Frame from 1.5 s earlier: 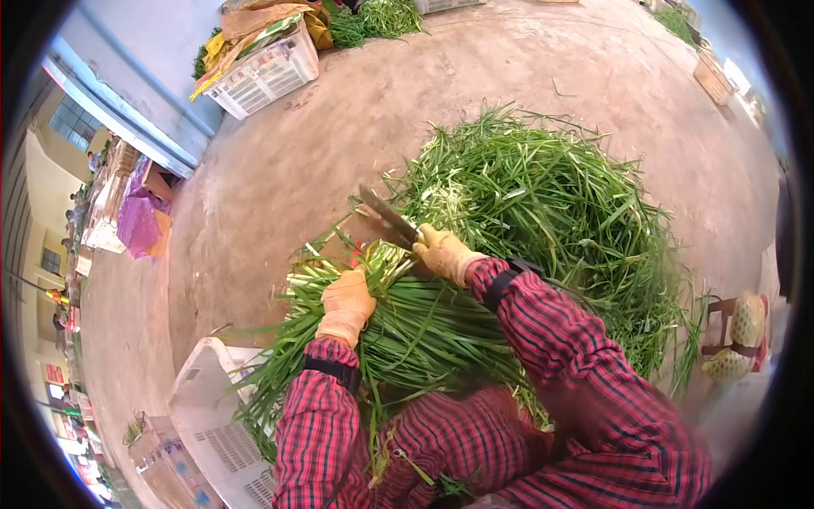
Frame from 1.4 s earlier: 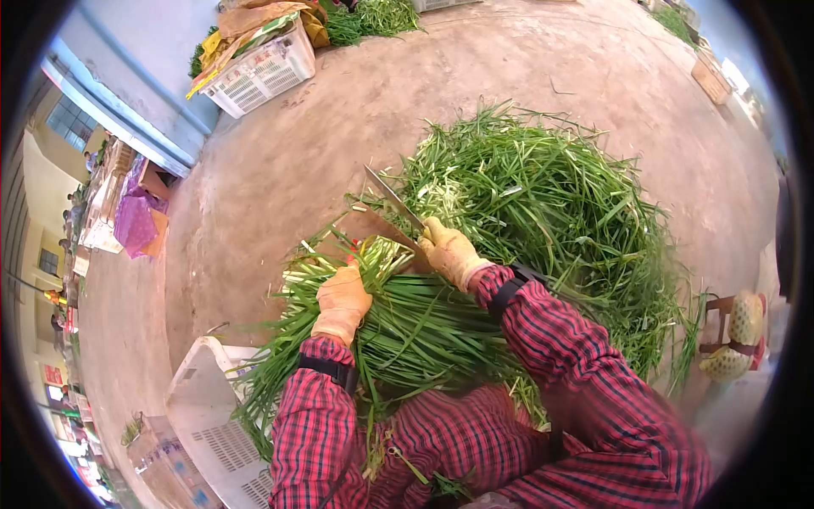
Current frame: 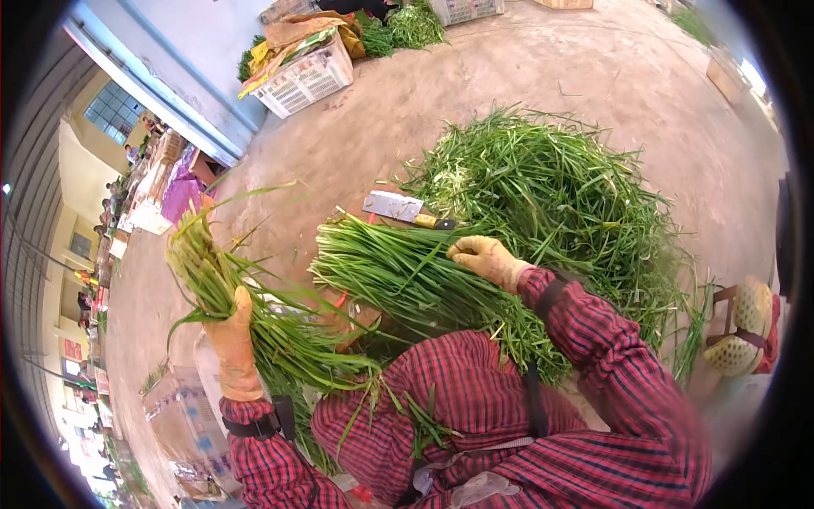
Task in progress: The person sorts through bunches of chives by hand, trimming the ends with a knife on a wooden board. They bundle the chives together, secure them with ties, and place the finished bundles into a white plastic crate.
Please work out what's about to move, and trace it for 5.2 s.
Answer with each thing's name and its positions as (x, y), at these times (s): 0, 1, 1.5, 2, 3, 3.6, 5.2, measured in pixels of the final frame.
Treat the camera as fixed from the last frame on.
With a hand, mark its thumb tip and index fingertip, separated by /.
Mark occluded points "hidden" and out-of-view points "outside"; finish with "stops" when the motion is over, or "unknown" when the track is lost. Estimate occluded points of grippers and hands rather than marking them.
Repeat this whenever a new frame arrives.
handful of green chives: (248, 312) (293, 331) (280, 339) (231, 363) (536, 340) (516, 311) (310, 372)
left hand: (241, 290)/(222, 274) (281, 340)/(255, 330) (264, 342)/(242, 335) (173, 381)/(173, 357) (561, 396)/(598, 392) (497, 304)/(490, 275) (193, 432)/(209, 441)
right hand: (454, 261)/(451, 258) (393, 208)/(391, 213) (471, 190)/(467, 193) (481, 304)/(467, 282) (545, 321)/(514, 339) (546, 369)/(520, 331) (564, 331)/(564, 325)

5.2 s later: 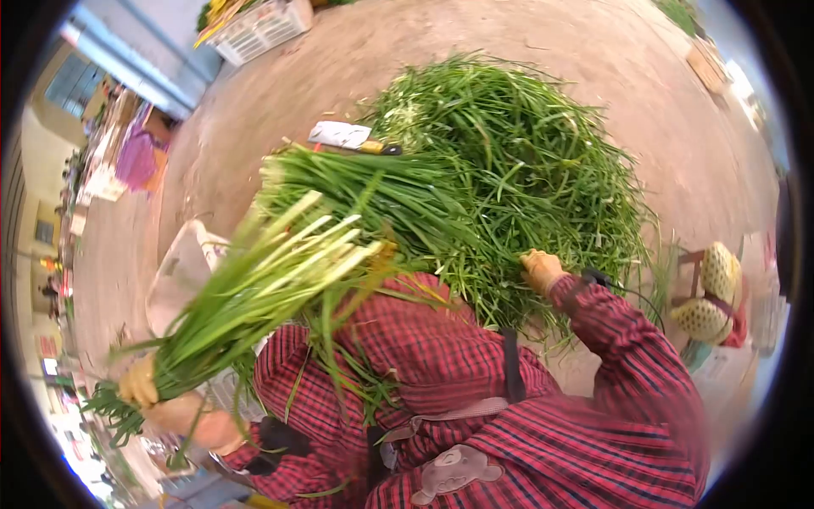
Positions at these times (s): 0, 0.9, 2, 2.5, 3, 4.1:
handful of green chives: (242, 303) (247, 327) (255, 324) (252, 326) (236, 320) (230, 294)
left hand: (125, 379)/(141, 389) (189, 360)/(181, 362) (189, 335)/(180, 335) (188, 345)/(179, 336) (183, 320)/(178, 308) (254, 295)/(244, 272)
right hand: (522, 268)/(521, 263) (374, 293)/(364, 278) (489, 317)/(486, 300) (461, 292)/(462, 300) (386, 287)/(386, 277) (313, 287)/(310, 267)

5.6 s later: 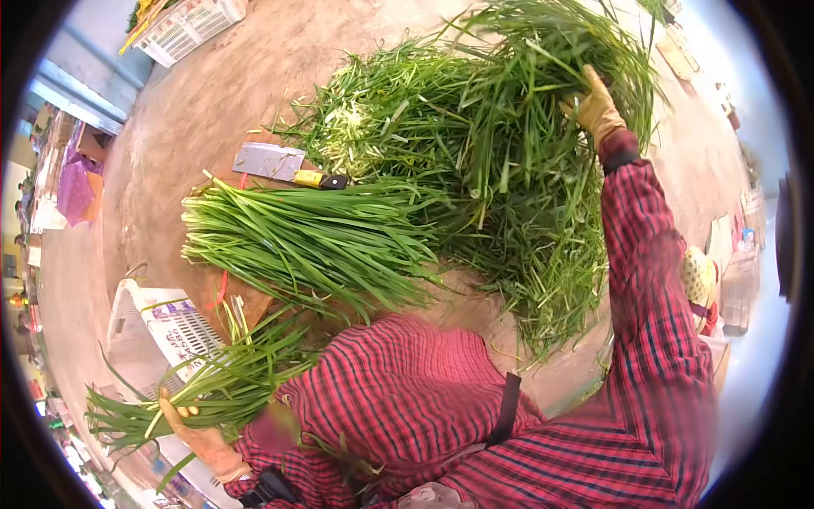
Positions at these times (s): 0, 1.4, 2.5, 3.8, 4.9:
handful of green chives: (216, 388) hidden hidden outside (159, 487)
clump of loose chive trimmings: (553, 70) (490, 93) stops

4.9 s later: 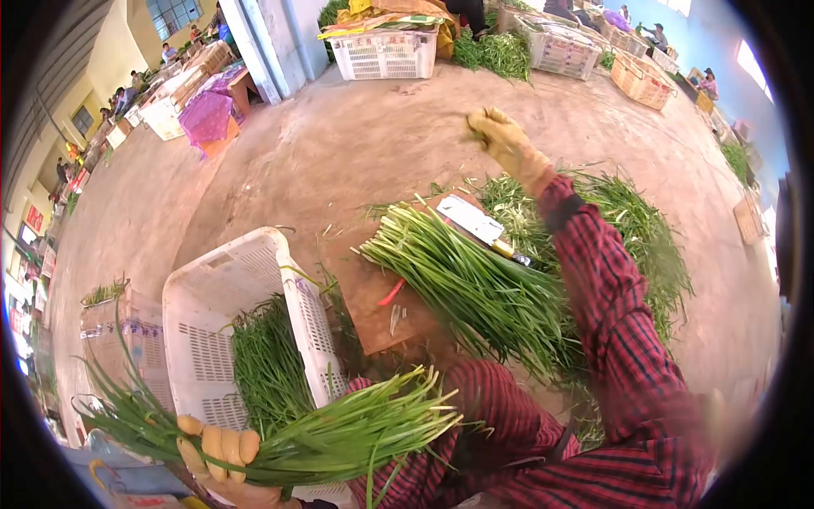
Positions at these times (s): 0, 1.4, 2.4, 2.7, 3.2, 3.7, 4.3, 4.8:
handful of green chives: (293, 445) (291, 412) (290, 444) (294, 470) (567, 383) (687, 346) (668, 320) (628, 313)
left hand: (180, 446)/(186, 419) (189, 424)/(197, 396) (184, 441)/(186, 412) (155, 460)/(145, 421) (640, 396)/(601, 279) unknown
right hand: (475, 125)/(474, 131) (466, 126)/(458, 120) (518, 172)/(512, 171) (657, 261)/(651, 249) (623, 403)/(610, 386) (650, 380)/(632, 353) (650, 338)/(637, 336) (689, 400)/(683, 410)

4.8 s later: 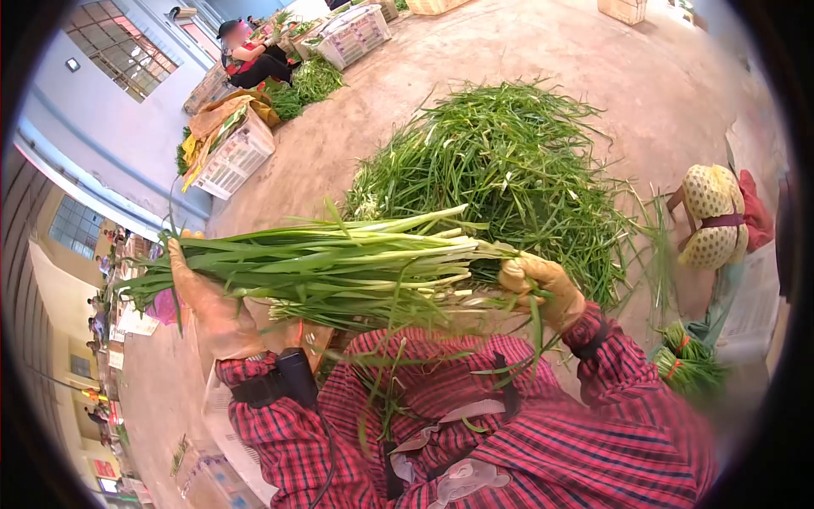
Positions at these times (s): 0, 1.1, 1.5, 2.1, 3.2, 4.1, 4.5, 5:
handful of green chives: (305, 265) (302, 295) (305, 310) (298, 291) (283, 311) (279, 324) (288, 318) (289, 342)
left hand: (168, 246)/(187, 235) (194, 328)/(206, 301) (209, 315)/(220, 296) (196, 302)/(197, 288) (203, 325)/(189, 314) (202, 360)/(192, 326) (192, 343)/(202, 330) (196, 363)/(203, 374)
right hand: (520, 257)/(522, 272) (438, 295)/(422, 272) (422, 309)/(421, 307) (389, 363)/(384, 347) (460, 286)/(445, 300) (363, 302)/(356, 288) (389, 272)/(384, 276) (418, 311)/(398, 295)

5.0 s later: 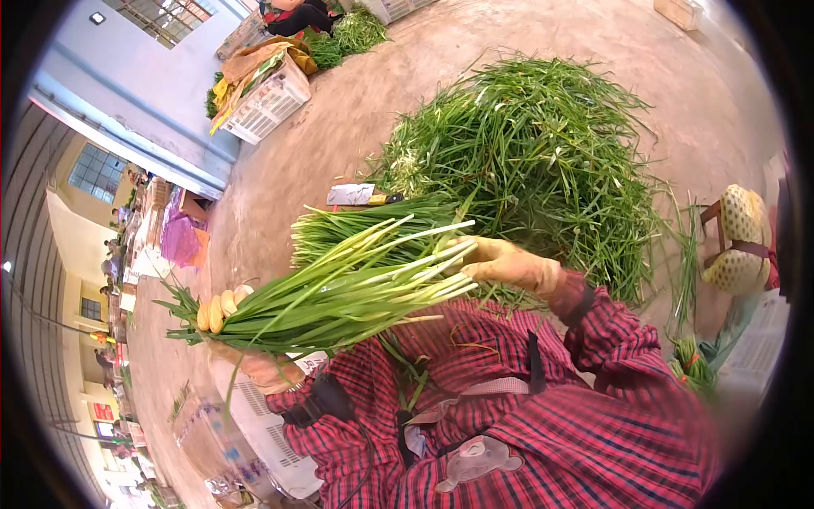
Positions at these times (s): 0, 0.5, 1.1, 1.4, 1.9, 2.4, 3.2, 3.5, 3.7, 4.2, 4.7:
handful of green chives: (318, 295) (315, 324) (318, 334) (313, 346) (314, 341) (308, 325) (295, 306) (250, 285) (237, 282) (241, 273) (239, 287)
left hand: (209, 312)/(216, 325) (198, 339)/(205, 352) (209, 336)/(212, 353) (199, 358)/(204, 370) (190, 341)/(198, 360) (188, 339)/(192, 346) (168, 299)/(185, 317) (148, 301)/(159, 293) (140, 303)/(150, 293) (155, 292)/(165, 279) (154, 300)/(164, 287)
right hand: (463, 275)/(443, 255) (454, 245)/(449, 223) (429, 249)/(427, 245) (513, 241)/(510, 230) (463, 234)/(454, 237) (456, 290)/(428, 285) (492, 227)/(470, 213) (542, 255)/(534, 230) (493, 246)/(490, 247) (298, 281)/(294, 292) (391, 273)/(387, 270)

